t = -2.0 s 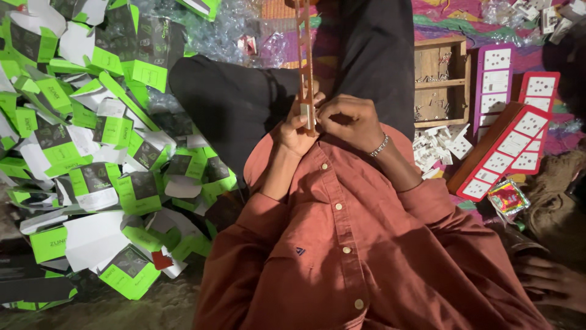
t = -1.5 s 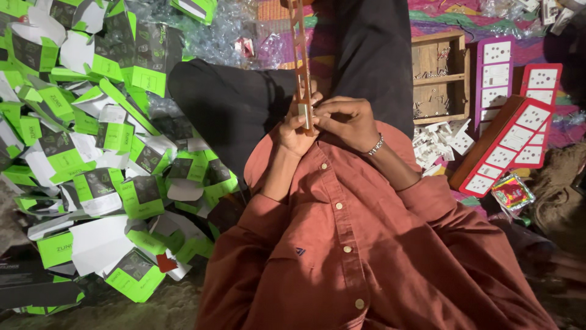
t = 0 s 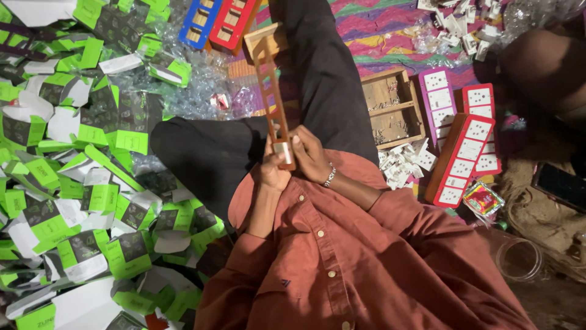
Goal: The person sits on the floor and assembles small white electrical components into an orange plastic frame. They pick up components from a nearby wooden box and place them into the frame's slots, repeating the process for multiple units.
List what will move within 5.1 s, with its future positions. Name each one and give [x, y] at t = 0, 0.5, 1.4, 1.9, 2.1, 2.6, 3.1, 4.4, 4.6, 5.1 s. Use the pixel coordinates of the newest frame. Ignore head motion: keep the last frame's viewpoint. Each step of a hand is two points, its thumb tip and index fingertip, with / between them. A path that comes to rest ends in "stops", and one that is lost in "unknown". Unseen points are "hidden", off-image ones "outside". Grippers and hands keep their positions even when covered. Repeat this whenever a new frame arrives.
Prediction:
orange plastic frame: [273, 103] [273, 104] [257, 112] [262, 104] [267, 104] [271, 103] [269, 105] [340, 138] [344, 138] [348, 139]
left hand: [280, 155]/[277, 127] [280, 157]/[277, 127] [268, 152]/[269, 132] [270, 152]/[267, 129] [275, 157]/[272, 133] [278, 149]/[278, 129] [280, 150]/[275, 127] [312, 144]/[309, 133] [315, 144]/[310, 134] [323, 145]/[316, 134]
right hand: [293, 137]/[288, 141] [291, 138]/[291, 144] [280, 145]/[275, 142] [281, 141]/[278, 141] [283, 141]/[280, 139] [291, 140]/[287, 139] [292, 140]/[289, 136] [401, 168]/[417, 149] [399, 173]/[409, 151] [397, 164]/[411, 128]

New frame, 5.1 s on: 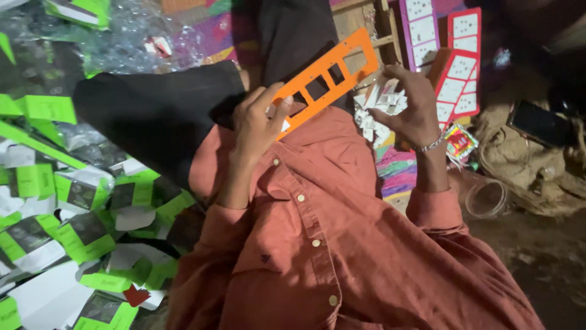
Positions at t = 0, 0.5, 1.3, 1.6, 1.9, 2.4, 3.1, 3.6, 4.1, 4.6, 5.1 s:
orange plastic frame: [319, 87] [324, 79] [321, 81] [320, 81] [322, 83] [324, 81] [328, 72] [327, 76] [321, 77] [317, 83] [313, 78]
white switch module: [386, 95] [296, 102] [293, 107] [290, 106] [292, 107] [295, 105] [300, 104] [299, 108] [291, 110] [289, 107] [285, 104]
left hand: [290, 97]/[282, 83] [279, 82]/[286, 85] [300, 121]/[280, 88] [293, 122]/[274, 94] [293, 120]/[276, 96] [298, 118]/[281, 95] [303, 118]/[285, 94] [300, 121]/[285, 99] [289, 121]/[284, 98] [301, 130]/[278, 91] [293, 119]/[277, 92]
right hand: [374, 111]/[389, 69] [310, 119]/[284, 70] [361, 82]/[365, 66] [356, 79]/[362, 68] [357, 76]/[360, 65] [342, 99]/[343, 95] [306, 94]/[304, 87] [294, 99]/[302, 88] [313, 92]/[320, 84] [373, 2]/[375, 2] [361, 3]/[362, 3]

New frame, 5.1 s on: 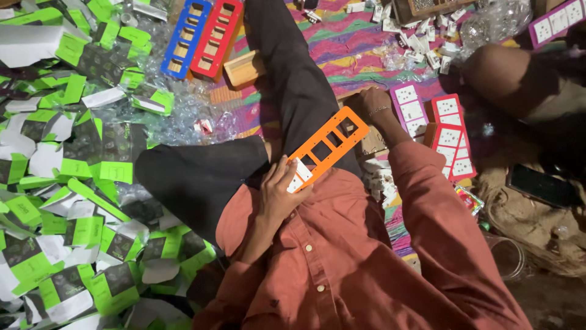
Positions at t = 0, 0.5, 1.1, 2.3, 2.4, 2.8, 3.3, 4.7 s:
orange plastic frame: [324, 148] [323, 148] [328, 147] [285, 123] [285, 121] [274, 125] [253, 135] [259, 133]
white switch module: [301, 170] [301, 168] [304, 168] [282, 149] [285, 150] [278, 153] [271, 157] [276, 156]
left hand: [308, 182]/[294, 160] [308, 183]/[293, 156] [307, 184]/[298, 157] [275, 164]/[279, 146] [282, 166]/[282, 145] [270, 167]/[278, 151] [267, 162]/[269, 156] [271, 163]/[277, 150]
right hand: [362, 93]/[362, 93] [360, 96]/[362, 93] [364, 99]/[367, 95] [298, 146]/[291, 132] [297, 147]/[292, 133] [291, 150]/[290, 148] [285, 153]/[284, 156] [287, 149]/[289, 160]

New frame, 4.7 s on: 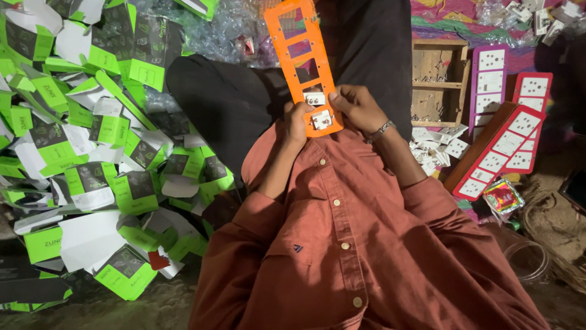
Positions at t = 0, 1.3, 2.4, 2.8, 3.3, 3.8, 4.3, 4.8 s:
orange plastic frame: [303, 67] [300, 71] [276, 75] [288, 73] stops
white switch module: [314, 98] [320, 101] [301, 100] [309, 96] stops
left hand: [308, 105]/[317, 92] [315, 94]/[318, 89] [302, 92]/[306, 97] [306, 93]/[312, 95] [311, 93]/[315, 103] [307, 93]/[314, 95] stops
right hand: [331, 93]/[329, 106] [332, 96]/[330, 99] [423, 56]/[432, 51] [356, 87]/[358, 83] [323, 99]/[323, 90] [321, 101]/[324, 92] [326, 103]/[325, 94] [329, 103]/[327, 99]

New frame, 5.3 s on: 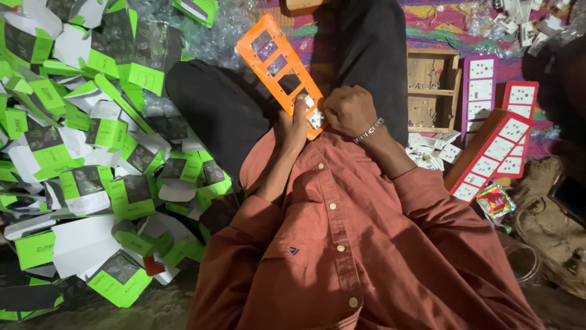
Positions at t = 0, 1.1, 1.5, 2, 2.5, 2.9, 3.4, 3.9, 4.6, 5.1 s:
orange plastic frame: [283, 78] [286, 76] [292, 74] [289, 73] [284, 75] [276, 77] [285, 96] [298, 68] [293, 66] [307, 68]
white switch module: [306, 102] [306, 100] [309, 100] [305, 99] [301, 98] [293, 103] [294, 95] [304, 102] [299, 97] [311, 103]
left hand: [301, 100]/[307, 100] [301, 95]/[306, 101] [305, 96]/[308, 103] [303, 95]/[307, 101] [297, 96]/[302, 105] [290, 99]/[295, 96] [276, 106]/[291, 80] [301, 107]/[297, 95] [294, 97]/[290, 84] [313, 105]/[302, 89]
right hand: [325, 108]/[325, 106] [322, 109]/[319, 99] [318, 107]/[318, 98] [317, 115]/[315, 98] [315, 113]/[316, 98] [305, 112]/[306, 101] [287, 118]/[289, 85] [349, 102]/[356, 93] [397, 94]/[395, 92] [400, 95]/[401, 94]

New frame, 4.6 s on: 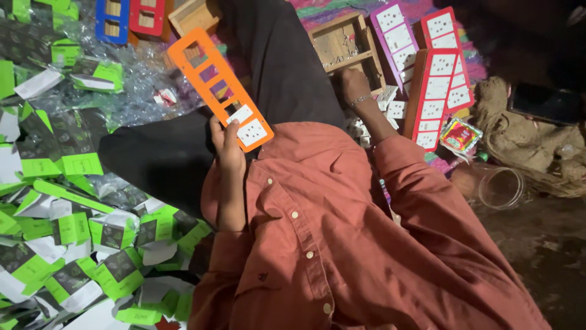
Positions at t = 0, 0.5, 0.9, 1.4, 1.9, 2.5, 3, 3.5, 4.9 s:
orange plastic frame: [220, 90] [234, 86] [243, 83] [246, 86] [249, 84] [216, 96] [211, 97] [213, 96] [216, 95]
white switch module: [240, 116] [253, 116] [258, 116] [257, 119] [259, 116] [231, 123] [226, 121] [230, 121] [233, 120]
left hand: [234, 118]/[227, 107] [255, 117]/[240, 107] [256, 114]/[246, 108] [257, 114]/[245, 107] [266, 115]/[247, 101] [216, 121]/[229, 100] [209, 120]/[224, 101] [214, 118]/[226, 97] [219, 118]/[226, 96]
right hand: [334, 71]/[332, 69] [328, 75]/[329, 73] [279, 110]/[278, 108] [271, 118]/[268, 113] [270, 112]/[271, 89] [352, 23]/[357, 24] [338, 37]/[345, 35] [332, 56]/[340, 55] [326, 43]/[342, 43]

